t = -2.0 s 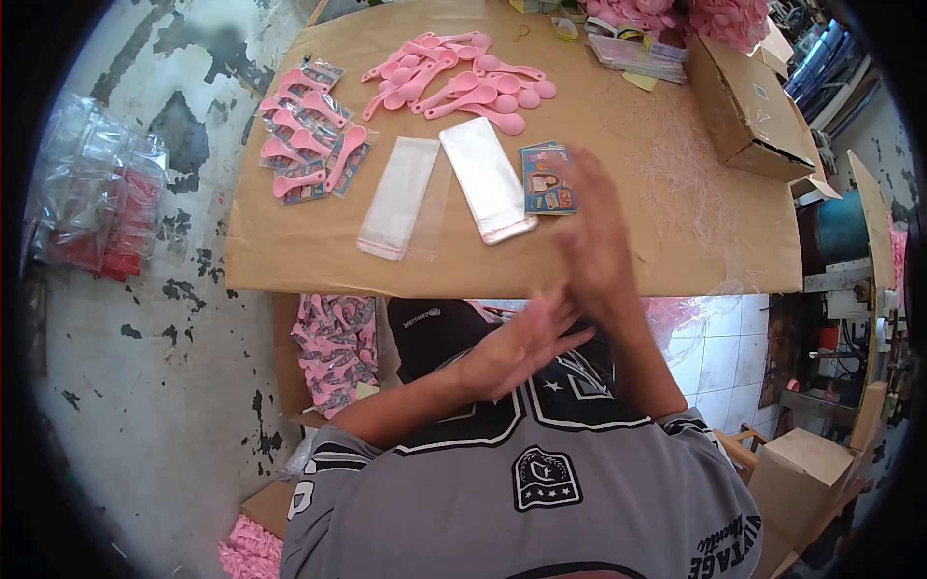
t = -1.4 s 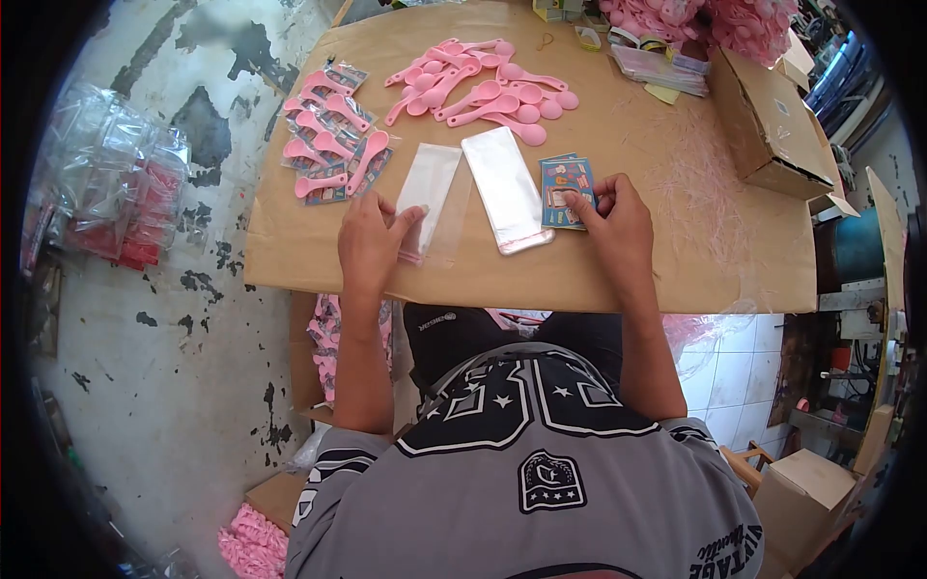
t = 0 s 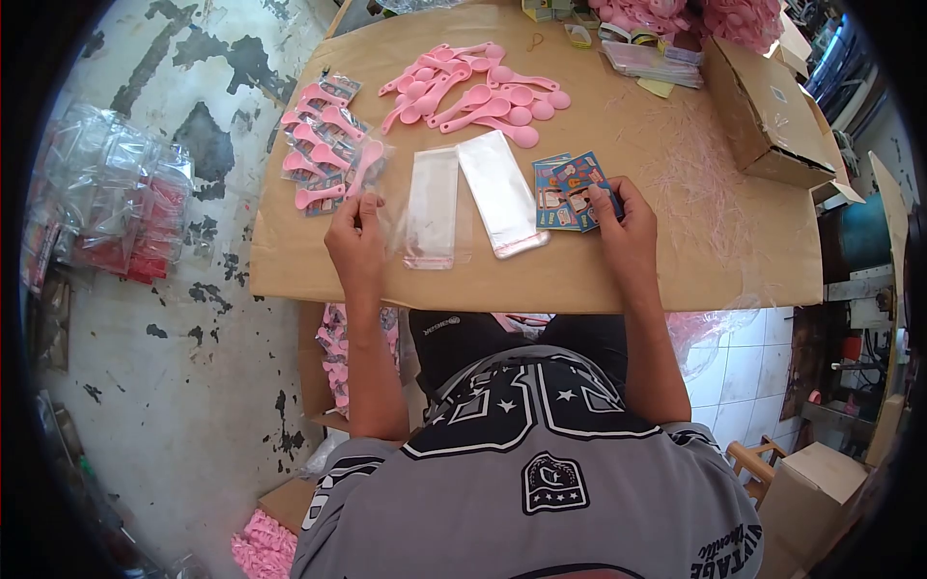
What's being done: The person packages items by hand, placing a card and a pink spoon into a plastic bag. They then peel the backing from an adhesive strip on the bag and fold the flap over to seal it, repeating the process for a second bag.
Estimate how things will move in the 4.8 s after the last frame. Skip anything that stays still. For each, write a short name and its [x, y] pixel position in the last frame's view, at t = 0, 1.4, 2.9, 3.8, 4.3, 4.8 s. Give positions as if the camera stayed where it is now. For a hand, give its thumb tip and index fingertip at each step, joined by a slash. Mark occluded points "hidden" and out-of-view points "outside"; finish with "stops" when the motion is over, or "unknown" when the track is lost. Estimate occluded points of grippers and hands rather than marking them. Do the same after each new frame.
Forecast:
clear plastic bag: [372, 185] [415, 196] [494, 209] [453, 229] [392, 230] [375, 249]
blue picture card with yellow back: [575, 184] [518, 221] [501, 209] [459, 227] [396, 229] [378, 247]
left hand: [374, 196]/[379, 203] [425, 196]/[425, 185] [505, 215]/[501, 190] [456, 197]/[471, 170] [369, 198]/[389, 190] [336, 228]/[365, 201]
right hand: [595, 186]/[595, 197] [537, 225]/[536, 226] [533, 220]/[533, 216] [499, 243]/[518, 248] [515, 206]/[510, 195] [541, 80]/[535, 66]

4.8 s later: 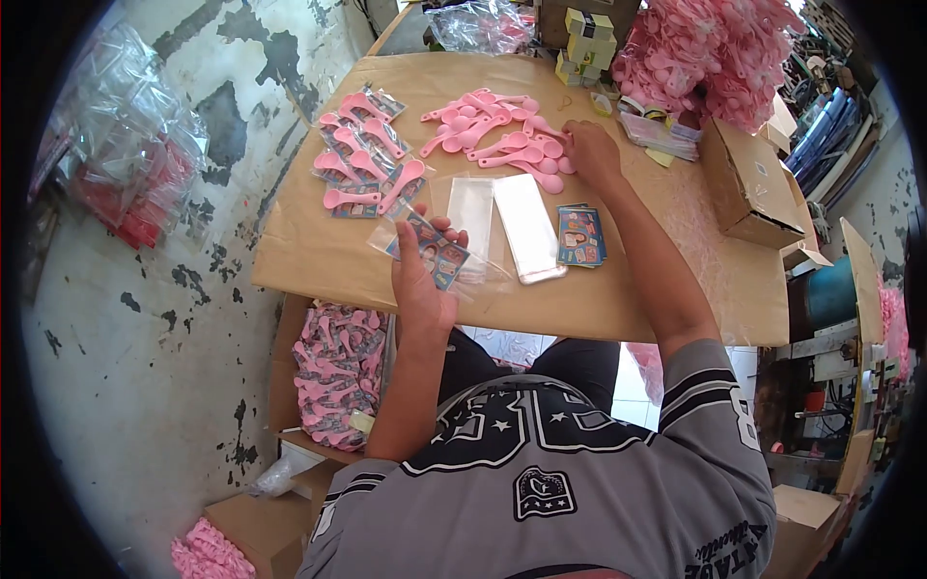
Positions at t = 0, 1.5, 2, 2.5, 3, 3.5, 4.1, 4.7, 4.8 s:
clear plastic bag: [432, 250] [530, 243] [534, 256] [571, 272] [555, 275] [553, 280] [562, 271] [550, 276] [553, 279]
blue picture card with yellow back: [430, 250] [532, 244] [530, 248] [570, 278] [555, 281] [553, 290] [559, 275] [549, 282] [552, 284]
pink plastic spoon: [549, 129] [527, 229] [526, 235] [569, 314] hidden hidden hidden hidden hidden
left hand: [395, 224]/[421, 208] [513, 203]/[536, 198] [517, 204]/[554, 200] [567, 251]/[570, 231] [550, 251]/[547, 229] [561, 268]/[555, 223] [573, 276]/[571, 234] [548, 258]/[547, 240] [549, 256]/[548, 239]
right hand: [572, 138]/[568, 125] [568, 284]/[572, 259] [567, 264]/[552, 241] [585, 268]/[596, 221] [581, 256]/[593, 227] [572, 237]/[574, 217] [600, 227]/[606, 216] [581, 256]/[575, 247] [579, 256]/[573, 247]

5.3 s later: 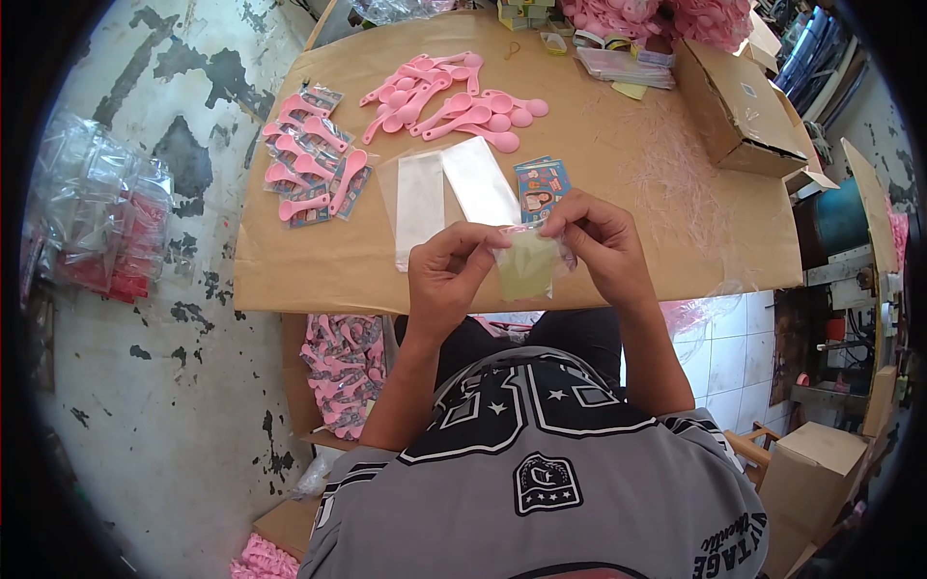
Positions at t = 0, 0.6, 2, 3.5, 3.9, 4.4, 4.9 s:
clear plastic bag: [527, 263] [520, 257] [320, 178] stops
blue picture card with yellow back: [527, 265] [520, 259] [322, 179] stops
clear plastic bag: [419, 207] [419, 207] [380, 204] [516, 217] [562, 217] [546, 244] [505, 253]
blue picture card with yellow back: [543, 188] [543, 188] [551, 192] [566, 250] [588, 223] [558, 248] [508, 258]
left hand: [490, 245]/[499, 236] [500, 261]/[492, 207] [387, 229]/[361, 207] [529, 214]/[519, 192] [568, 209]/[560, 189] [557, 227]/[528, 175] [497, 224]/[483, 176]
right hand: [560, 227]/[547, 230] [537, 239]/[546, 204] [574, 187]/[579, 181] [576, 252]/[569, 234] [605, 239]/[602, 232] [578, 259]/[569, 254] [535, 266]/[538, 265]

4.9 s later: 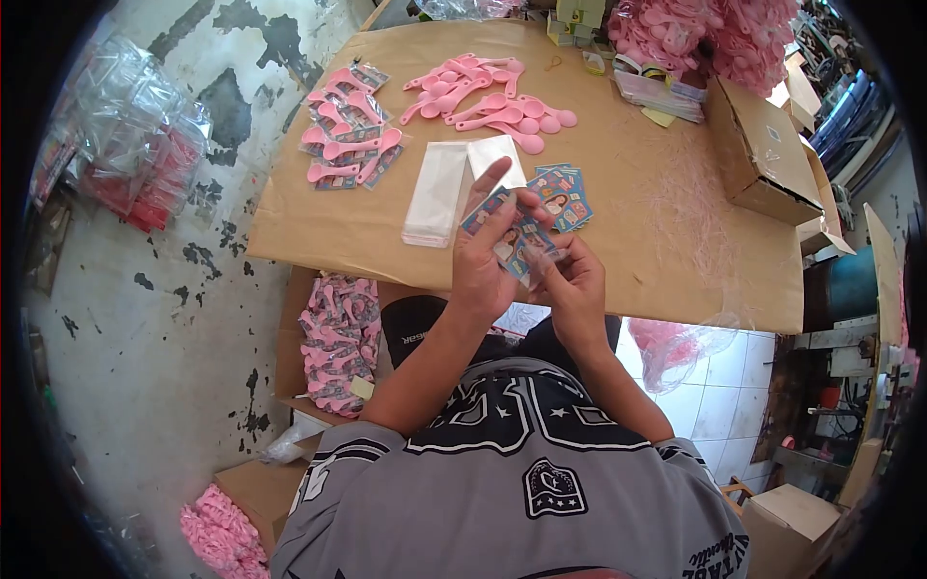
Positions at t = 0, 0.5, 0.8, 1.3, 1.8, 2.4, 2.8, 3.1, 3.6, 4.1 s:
clear plastic bag: [510, 234] [464, 217] [406, 210] [401, 223] [392, 185] [471, 196] [461, 199] [491, 223] [511, 221] [512, 232]
blue picture card with yellow back: [510, 234] [460, 214] [399, 210] [396, 223] [379, 183] [472, 194] [455, 195] [483, 209] [510, 225] [510, 240]
pink plastic spoon: [479, 107] [479, 107] [479, 107] [495, 146] [515, 201] [461, 180] [442, 178] [475, 191] [501, 261] [489, 270]
left hand: [506, 204]/[502, 161] [445, 181]/[462, 165] [363, 177]/[383, 167] [362, 194]/[382, 181] [336, 161]/[357, 140] [443, 156]/[472, 144] [433, 152]/[469, 140] [446, 163]/[487, 154] [509, 196]/[512, 167] [511, 222]/[509, 170]
right hand: [536, 253]/[539, 254] [490, 238]/[489, 216] [498, 126]/[494, 116] [460, 117]/[448, 105] [549, 198]/[556, 195] [497, 214]/[521, 200] [508, 216]/[484, 165] [494, 205]/[467, 188] [527, 201]/[543, 164] [528, 179]/[526, 155]

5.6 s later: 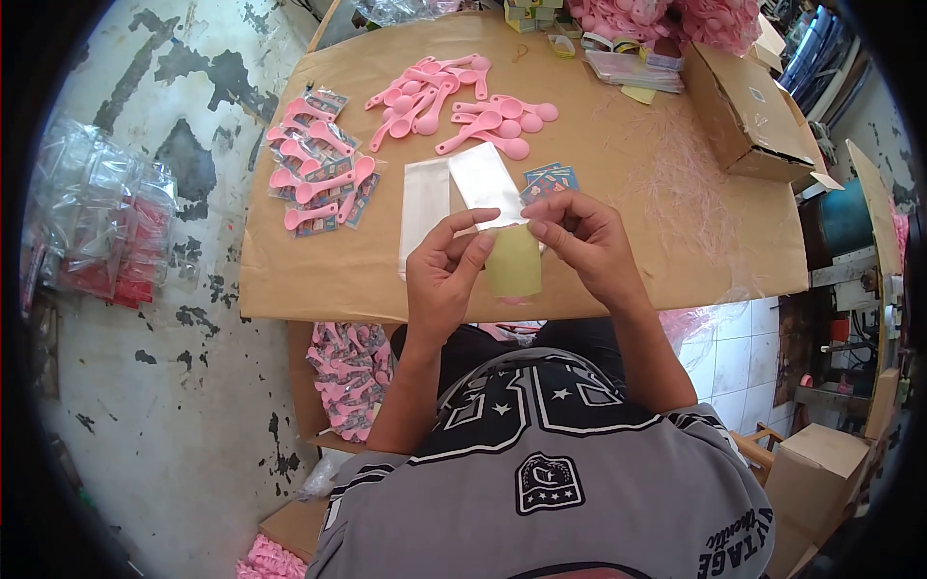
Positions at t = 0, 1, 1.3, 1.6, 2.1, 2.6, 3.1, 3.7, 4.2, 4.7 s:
clear plastic bag: [513, 256] [331, 194] [331, 186] stops
blue picture card with yellow back: [513, 262] [334, 195] [333, 187] stops
pink plastic spoon: [511, 300] [323, 193] [329, 188] stops
clear plastic bag: [424, 211] [424, 211] [424, 211] [404, 213] [400, 213] [385, 224] [318, 234] [401, 229] [431, 223] [453, 228]
blue picture card with yellow back: [547, 187] [547, 187] [547, 187] [555, 197] [571, 179] [526, 197] [423, 240] [478, 239] [486, 234] [459, 227]
left hand: [489, 239]/[493, 215] [348, 223]/[334, 201] [396, 224]/[374, 220] [403, 223]/[387, 224] [395, 222]/[392, 229] [386, 228]/[392, 228] [328, 235]/[342, 231] [416, 217]/[418, 202] [451, 218]/[453, 198] [472, 228]/[466, 197]
right hand: [537, 228]/[529, 221] [565, 212]/[573, 195] [574, 204]/[595, 179] [568, 205]/[584, 204] [582, 184]/[583, 190] [541, 205]/[533, 209] [445, 241]/[454, 237] [497, 245]/[497, 238] [515, 243]/[512, 235] [493, 232]/[492, 223]

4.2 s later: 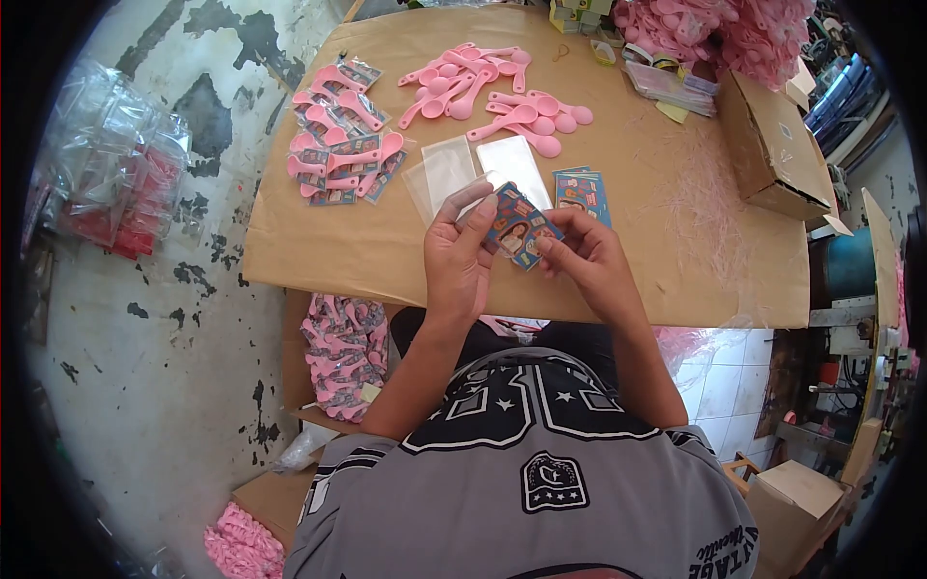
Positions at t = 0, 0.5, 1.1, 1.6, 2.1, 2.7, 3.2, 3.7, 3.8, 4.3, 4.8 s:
clear plastic bag: [466, 207] [493, 213] [481, 244] [455, 236] [398, 242] [407, 248] [416, 246] [416, 238] [411, 232] [462, 224] [504, 240]
blue picture card with yellow back: [517, 226] [496, 214] [477, 240] [451, 230] [399, 235] [403, 241] [409, 236] [411, 232] [406, 226] [452, 218] [504, 237]
pink plastic spoon: [507, 120] [507, 120] [507, 120] [507, 120] [507, 120] hidden hidden [531, 136] [557, 191] [509, 237] [492, 226]
left hand: [482, 205]/[485, 186] [503, 218]/[500, 186] [465, 208]/[463, 167] [447, 201]/[463, 180] [375, 210]/[393, 196] [378, 217]/[400, 201] [389, 211]/[411, 198] [378, 206]/[401, 195] [371, 201]/[394, 190] [419, 197]/[446, 175] [479, 204]/[509, 189]
right hand: [542, 239]/[539, 231] [523, 226]/[521, 216] [501, 243]/[517, 252] [489, 251]/[504, 239] [492, 144]/[482, 128] [478, 134]/[465, 125] [473, 125]/[464, 120] [580, 148]/[590, 141] [603, 200]/[610, 197] [563, 263]/[567, 256] [543, 268]/[561, 235]

